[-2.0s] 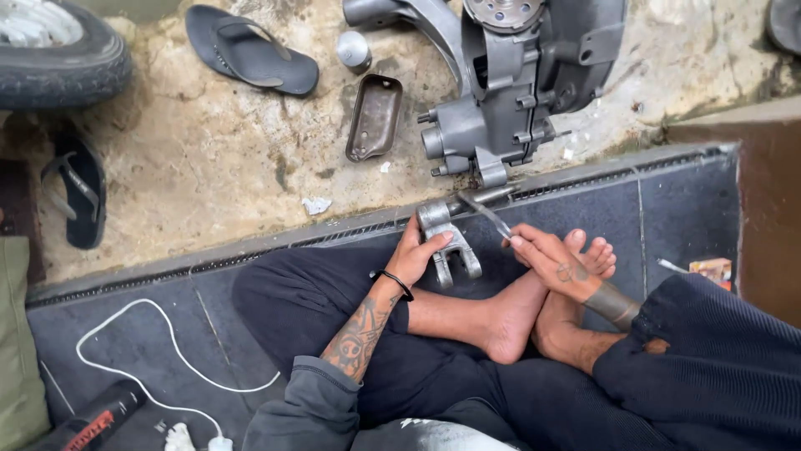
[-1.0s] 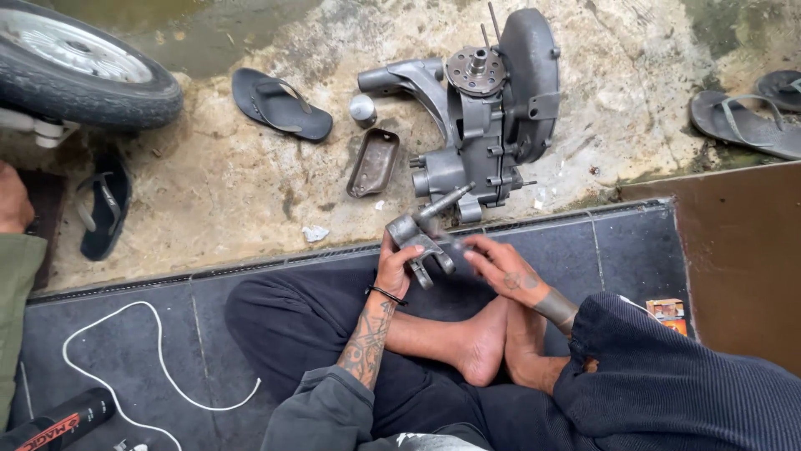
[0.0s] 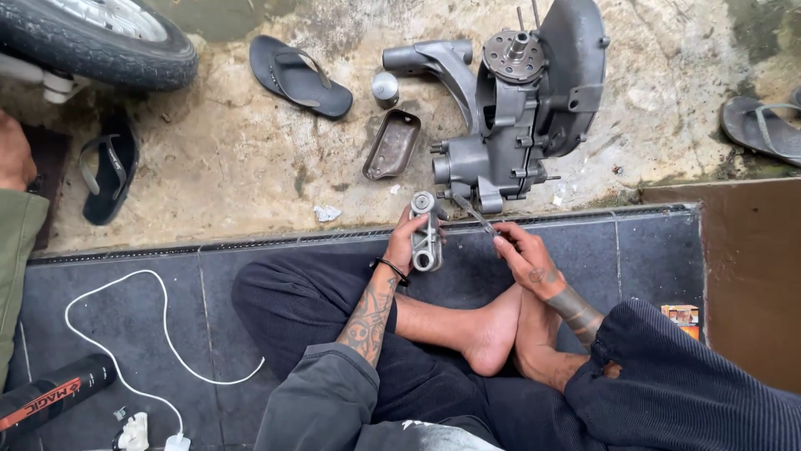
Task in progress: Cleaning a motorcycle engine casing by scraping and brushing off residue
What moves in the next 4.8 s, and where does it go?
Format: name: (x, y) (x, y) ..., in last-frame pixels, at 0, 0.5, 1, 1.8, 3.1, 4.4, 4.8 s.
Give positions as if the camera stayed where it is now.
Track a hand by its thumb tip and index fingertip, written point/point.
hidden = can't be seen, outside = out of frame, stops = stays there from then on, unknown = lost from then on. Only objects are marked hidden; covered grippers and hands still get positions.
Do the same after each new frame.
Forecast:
silver metal mounting bracket with bolt: (425, 232) (447, 238) (442, 235) (443, 225) (446, 192) (471, 219) (478, 219)
small thin cleaning brush: (482, 220) (480, 222) (481, 220) (475, 227) (516, 209) (501, 236) (518, 217)
left hand: (422, 212)/(428, 202) (455, 230)/(441, 205) (445, 228)/(431, 208) (451, 250)/(429, 210) (450, 211)/(436, 176) (488, 242)/(461, 193) (493, 243)/(468, 196)
right hand: (498, 238)/(490, 230) (496, 236)/(488, 228) (497, 234)/(488, 227) (488, 241)/(477, 229) (533, 232)/(519, 223) (521, 243)/(516, 229) (533, 231)/(527, 218)

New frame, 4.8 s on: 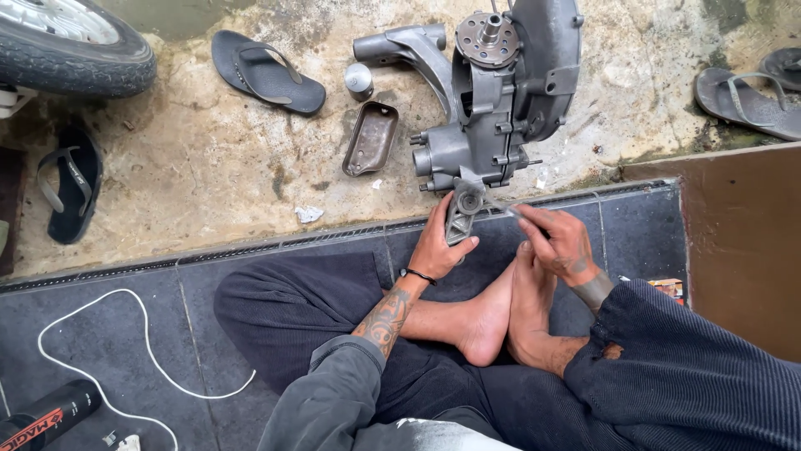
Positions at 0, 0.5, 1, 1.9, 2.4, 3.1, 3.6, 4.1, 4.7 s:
small thin cleaning brush: (503, 208) (501, 216) (497, 213) (504, 207) (497, 211) (494, 224) (504, 212) (503, 207) (504, 203)

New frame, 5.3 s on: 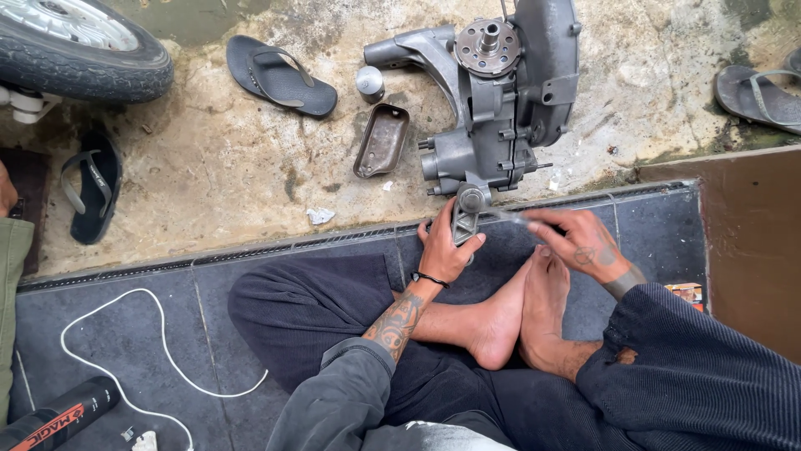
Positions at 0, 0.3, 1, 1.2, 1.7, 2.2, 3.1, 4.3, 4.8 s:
right hand: (528, 229)/(521, 222) (542, 216)/(533, 206) (534, 221)/(524, 216) (533, 224)/(524, 215) (530, 223)/(519, 216) (531, 216)/(523, 208) (531, 222)/(523, 213) (530, 227)/(520, 220) (533, 218)/(523, 209)

